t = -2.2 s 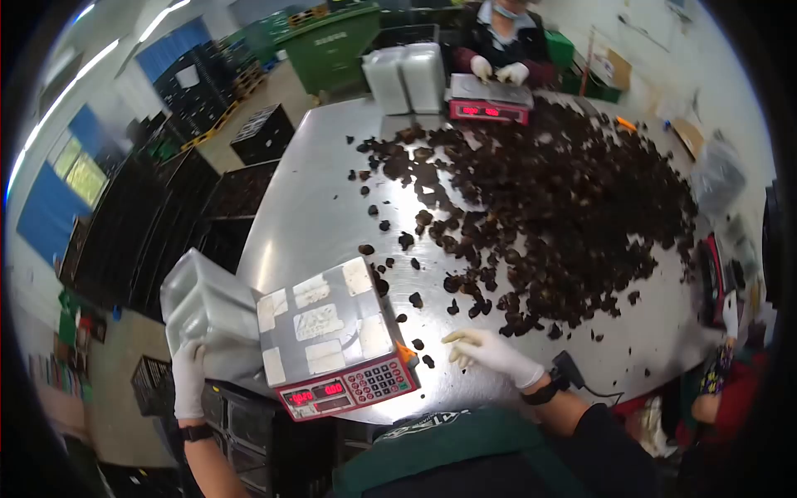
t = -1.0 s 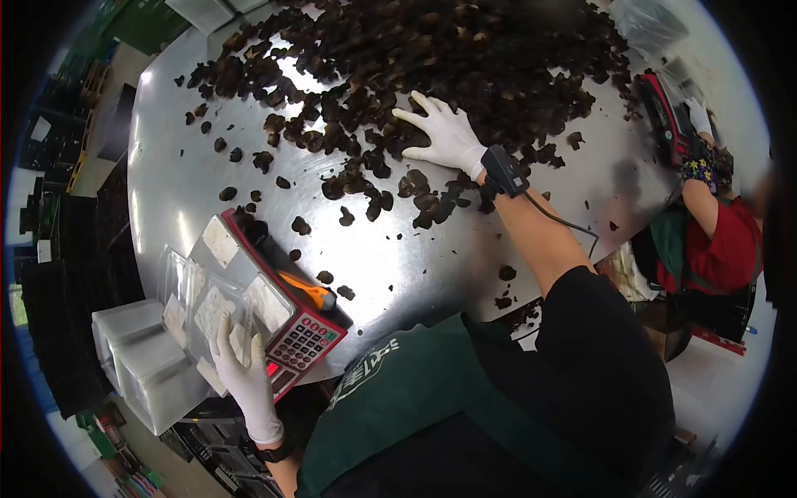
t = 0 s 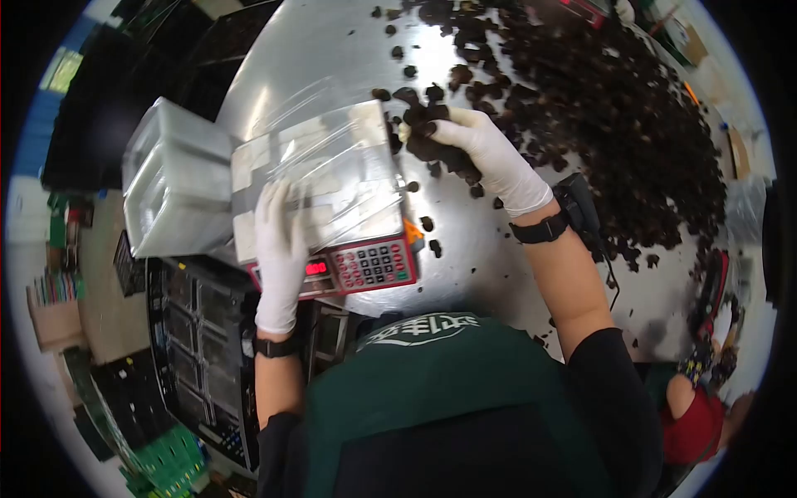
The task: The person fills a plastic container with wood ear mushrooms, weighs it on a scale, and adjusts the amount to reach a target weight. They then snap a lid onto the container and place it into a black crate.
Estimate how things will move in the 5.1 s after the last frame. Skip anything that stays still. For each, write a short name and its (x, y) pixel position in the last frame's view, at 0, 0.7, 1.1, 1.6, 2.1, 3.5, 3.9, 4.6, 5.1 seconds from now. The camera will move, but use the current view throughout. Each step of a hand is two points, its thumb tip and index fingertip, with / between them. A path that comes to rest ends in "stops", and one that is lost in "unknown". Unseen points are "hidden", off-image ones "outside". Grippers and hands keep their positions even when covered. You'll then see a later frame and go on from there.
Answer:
handful of dark wood ear mushrooms: (433, 142) (345, 176) (346, 174) (339, 181) (339, 181) (339, 181) (339, 181) (339, 181) hidden
handful of dark wood ear mushrooms: hidden hidden hidden hidden hidden (566, 141) (524, 108) (474, 100) (340, 161)
left hand: (291, 220)/(284, 182) (326, 196)/(311, 176) (318, 194)/(306, 180) (307, 197)/(305, 182) (292, 114)/(297, 100) (298, 210)/(295, 172) (311, 206)/(308, 170) (352, 156)/(359, 115) (304, 189)/(295, 166)
right hand: (426, 120)/(406, 123) (302, 155)/(319, 182) (307, 147)/(313, 163) (327, 187)/(318, 173) (587, 291)/(585, 286) (559, 141)/(561, 136) (514, 118)/(518, 92) (467, 104)/(468, 93) (332, 148)/(317, 129)

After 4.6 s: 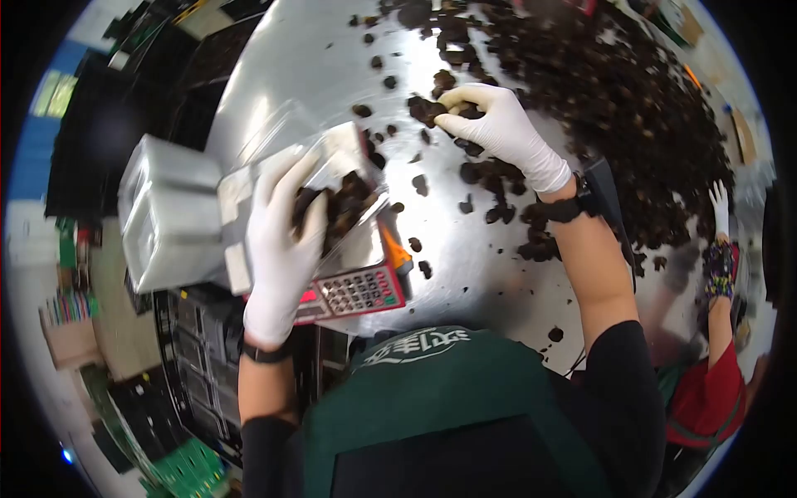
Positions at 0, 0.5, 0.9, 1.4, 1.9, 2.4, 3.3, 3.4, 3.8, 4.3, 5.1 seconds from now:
handful of dark wood ear mushrooms: (446, 117) (306, 201) (298, 198) hidden hidden hidden hidden hidden hidden hidden hidden
dark wood ear mushroom piece: hidden hidden (298, 252) (340, 271) (433, 301) (460, 314) (455, 310) (455, 309) (452, 303) (453, 297) (505, 306)
left hand: (313, 198)/(312, 158) (280, 226)/(269, 205) (315, 254)/(302, 232) (351, 278)/(335, 258) (437, 309)/(435, 284) (459, 318)/(462, 298) (454, 314)/(454, 289) (452, 312)/(454, 288) (444, 289)/(448, 280) (444, 285)/(451, 274) (460, 328)/(479, 281)
right hand: (438, 122)/(440, 108) (296, 189)/(282, 169) (319, 249)/(314, 233) (350, 264)/(353, 255) (443, 295)/(439, 290) (471, 309)/(468, 304) (468, 301)/(464, 301) (470, 302)/(464, 303) (466, 294)/(457, 285) (468, 281)/(457, 274) (499, 309)/(493, 294)

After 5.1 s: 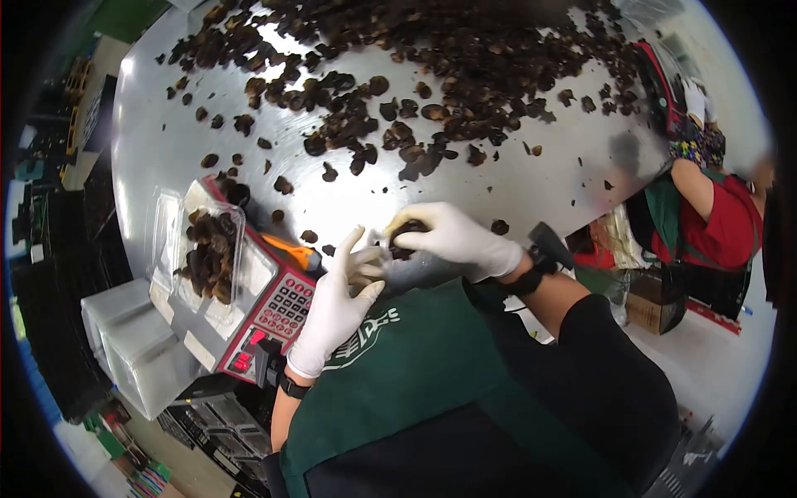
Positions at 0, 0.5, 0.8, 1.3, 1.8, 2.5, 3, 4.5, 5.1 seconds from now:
handful of dark wood ear mushrooms: hidden hidden (410, 171) (378, 87) (293, 96) (269, 105) (192, 289) hidden hidden
small bunch of wood ear mushrooms: hidden hidden hidden hidden hidden hidden hidden (237, 123) (225, 181)
left hand: (377, 284)/(363, 232) (305, 288)/(299, 258) (299, 291)/(292, 266) (304, 290)/(297, 265) (298, 293)/(289, 271) (260, 332)/(250, 309) (206, 322)/(173, 310) (225, 313)/(193, 287) (223, 312)/(195, 288)
right hand: (401, 244)/(389, 234) (464, 180)/(464, 139) (402, 182)/(399, 157) (376, 91)/(371, 79) (298, 114)/(285, 93) (266, 109)/(264, 100) (202, 292)/(178, 281) (233, 106)/(226, 98) (233, 190)/(229, 179)

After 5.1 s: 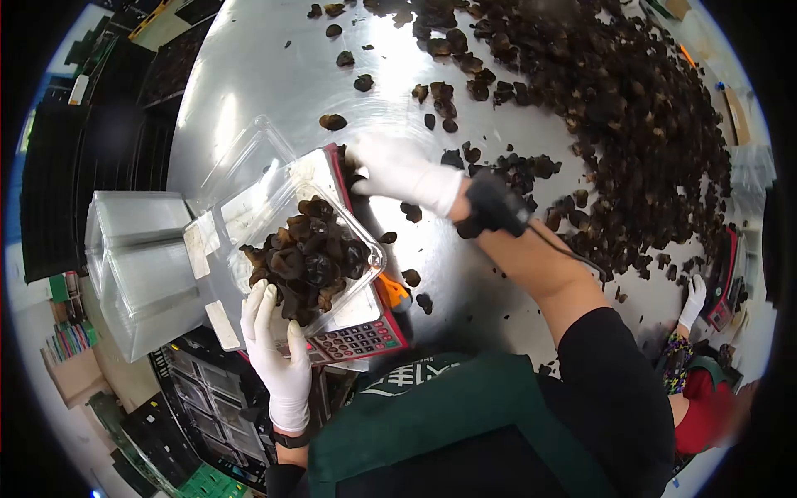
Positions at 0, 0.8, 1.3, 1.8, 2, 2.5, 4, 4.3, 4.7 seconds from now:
clear plastic clamshell container: (286, 234) (289, 239) (273, 216) (292, 244) (292, 245) (292, 245) (281, 228) (279, 289) (285, 292)
small bunch of wood ear mushrooms: (355, 168) (339, 126) hidden hidden hidden hidden hidden hidden hidden
small bunch of wood ear mushrooms: hidden hidden hidden (514, 170) (565, 193) (538, 187) (368, 217) (415, 225) (397, 270)
left hand: (291, 325)/(270, 290) (284, 324)/(258, 290) (265, 318)/(226, 279) (301, 313)/(265, 276) (293, 325)/(252, 289) (268, 338)/(234, 310) (191, 242)/(165, 216) (236, 346)/(235, 325) (277, 348)/(231, 301)
right hand: (357, 182)/(356, 165) (326, 142)/(321, 119) (290, 315)/(274, 288) (509, 170)/(500, 156) (578, 182)/(561, 179) (536, 190)/(533, 180) (356, 134)/(304, 182) (387, 178)/(355, 187) (361, 247)/(348, 232)

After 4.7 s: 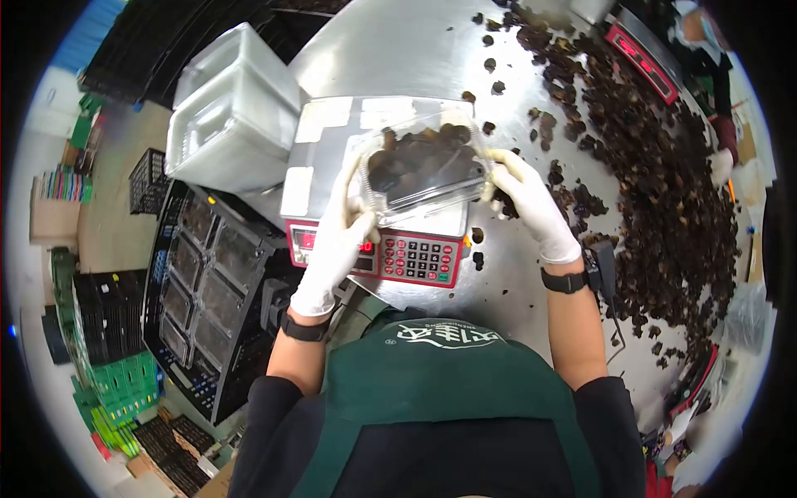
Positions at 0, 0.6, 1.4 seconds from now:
clear plastic clamshell container: (421, 168) (291, 265) (186, 379)
small bunch of wood ear mushrooms: (503, 199) (417, 276) (451, 275)
left hand: (375, 215)/(356, 158) (295, 311)/(260, 266) (198, 329)/(182, 320)
right hand: (492, 168)/(478, 159) (393, 245)/(380, 212) (431, 247)/(417, 235)

